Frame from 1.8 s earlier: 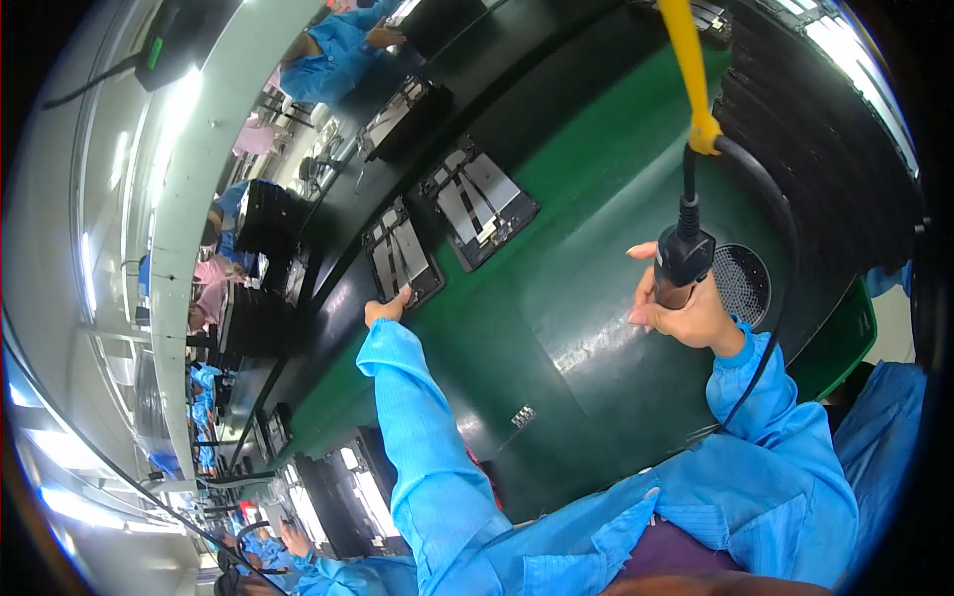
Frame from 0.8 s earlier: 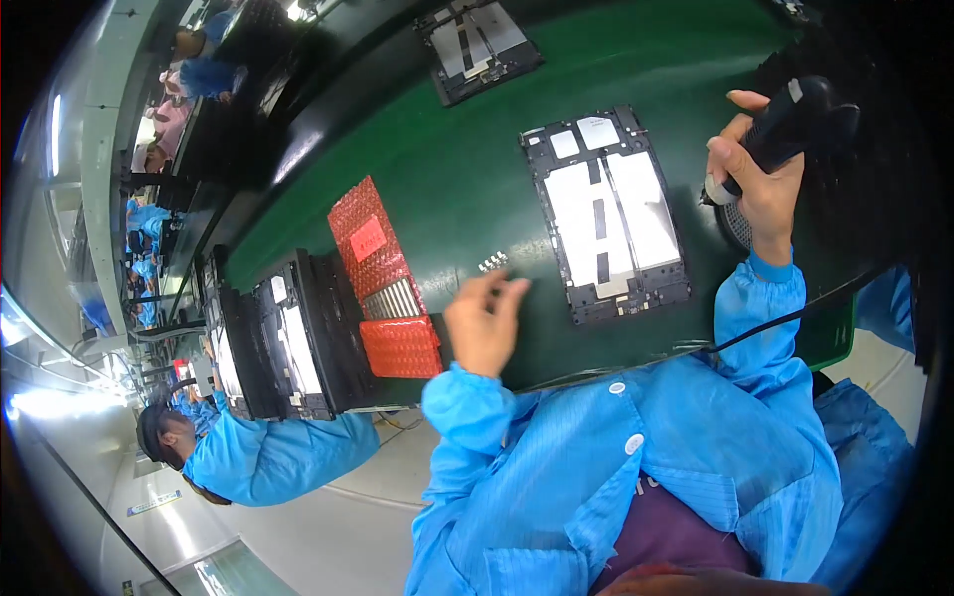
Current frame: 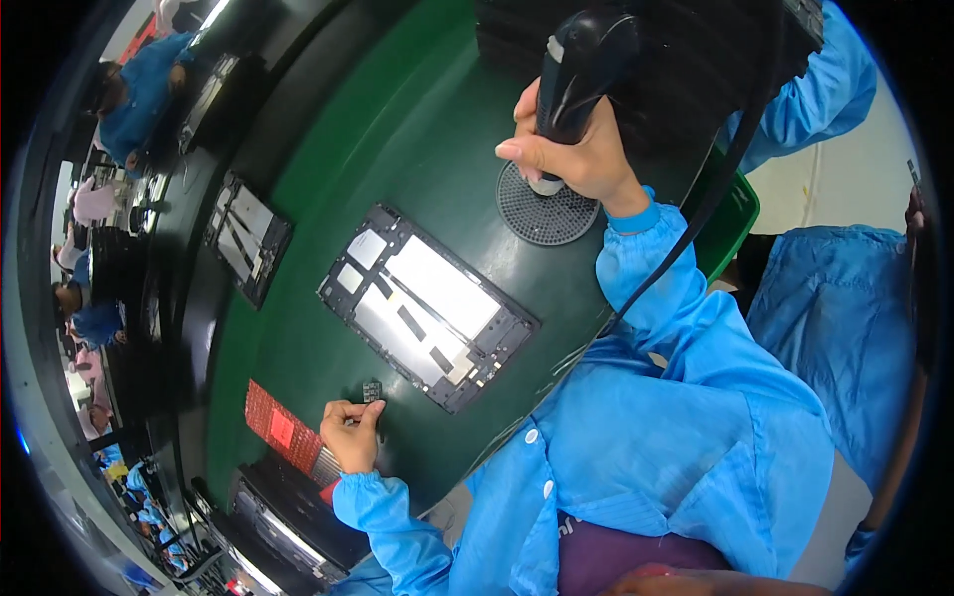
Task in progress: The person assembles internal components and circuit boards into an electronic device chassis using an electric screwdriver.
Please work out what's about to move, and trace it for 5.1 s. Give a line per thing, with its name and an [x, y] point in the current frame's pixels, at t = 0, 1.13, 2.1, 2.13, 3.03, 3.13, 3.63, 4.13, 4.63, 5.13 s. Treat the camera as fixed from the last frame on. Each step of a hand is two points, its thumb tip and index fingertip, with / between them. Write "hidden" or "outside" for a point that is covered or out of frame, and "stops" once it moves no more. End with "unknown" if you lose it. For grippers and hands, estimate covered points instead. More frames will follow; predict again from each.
black electric screwdriver: [575, 86] [506, 123] [287, 287] [289, 291] [292, 291] [293, 291] [292, 285] [290, 291] [292, 283] [291, 281]
small strip of circuit boards: [373, 392] hidden [323, 425] stops
left hand: [379, 405]/[365, 411] [375, 367]/[370, 359] [368, 323]/[365, 318] [367, 323]/[364, 317] [369, 315]/[369, 317] [368, 315]/[369, 317] [371, 319]/[372, 315] [375, 345]/[363, 335] stops
right hand: [508, 149]/[516, 113] [434, 208]/[430, 157] [293, 364]/[277, 332] [294, 368]/[280, 335] [298, 361]/[281, 330] [299, 362]/[281, 330] [300, 359]/[279, 330] [296, 369]/[275, 337] [297, 362]/[275, 333] [295, 361]/[274, 333]

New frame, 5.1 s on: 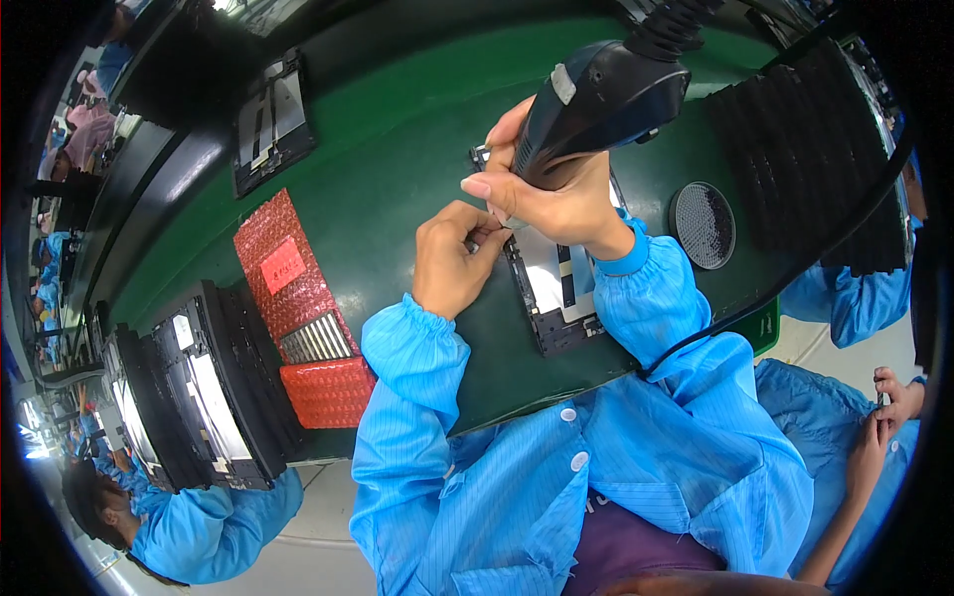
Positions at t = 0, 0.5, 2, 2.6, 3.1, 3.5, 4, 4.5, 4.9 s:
black electric screwdriver: [586, 112] [551, 109] [786, 169] [823, 175] [829, 191] [798, 152] [792, 144] [776, 119] [749, 120]
round perforated screw tray: [702, 226] [702, 226] [702, 226] [700, 217] [690, 192] [685, 148] [675, 131] [667, 183] [691, 191]
left hand: [502, 236]/[493, 225] [492, 214]/[490, 220] [531, 144]/[515, 147] [695, 258]/[716, 191] [696, 218]/[698, 149] [694, 184]/[688, 116] [690, 164]/[672, 101] [626, 156]/[618, 143] [604, 335]/[605, 321]
right hand: [475, 184]/[490, 136] [462, 191]/[474, 154] [731, 161]/[745, 147] [769, 155]/[791, 138] [778, 173]/[797, 153] [759, 148]/[775, 128] [759, 153]/[772, 128] [732, 129]/[742, 105] [696, 118]/[710, 102]

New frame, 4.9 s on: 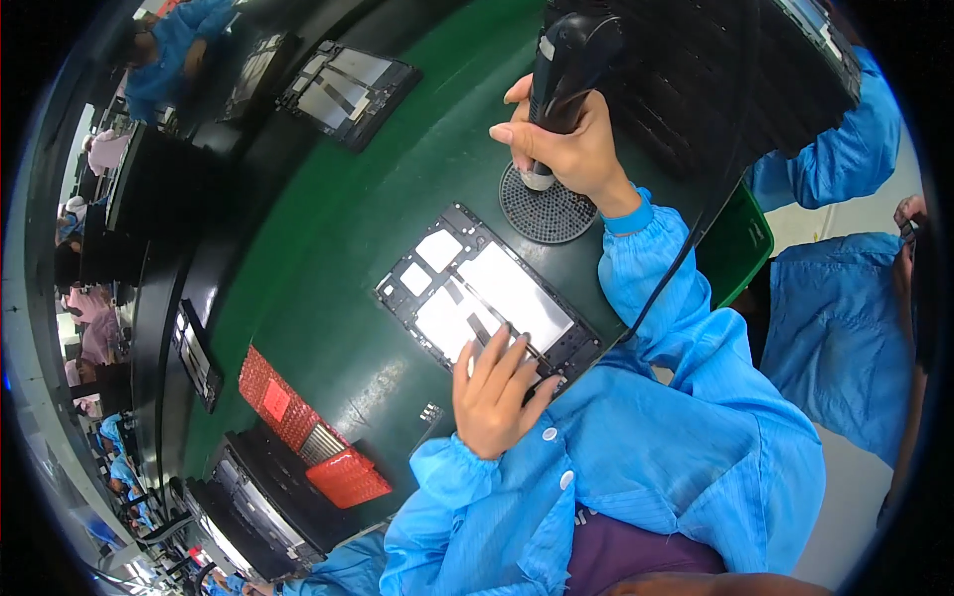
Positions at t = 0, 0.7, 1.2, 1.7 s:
black electric screwdriver: [563, 86] [551, 88] [605, 73] [594, 49]
left hand: [537, 369]/[528, 358] [378, 324]/[365, 316] [540, 208]/[531, 201] [616, 311]/[597, 288]
right hand: [500, 131]/[510, 101] [490, 131]/[501, 102] [526, 123]/[533, 83] [540, 86]/[548, 62]

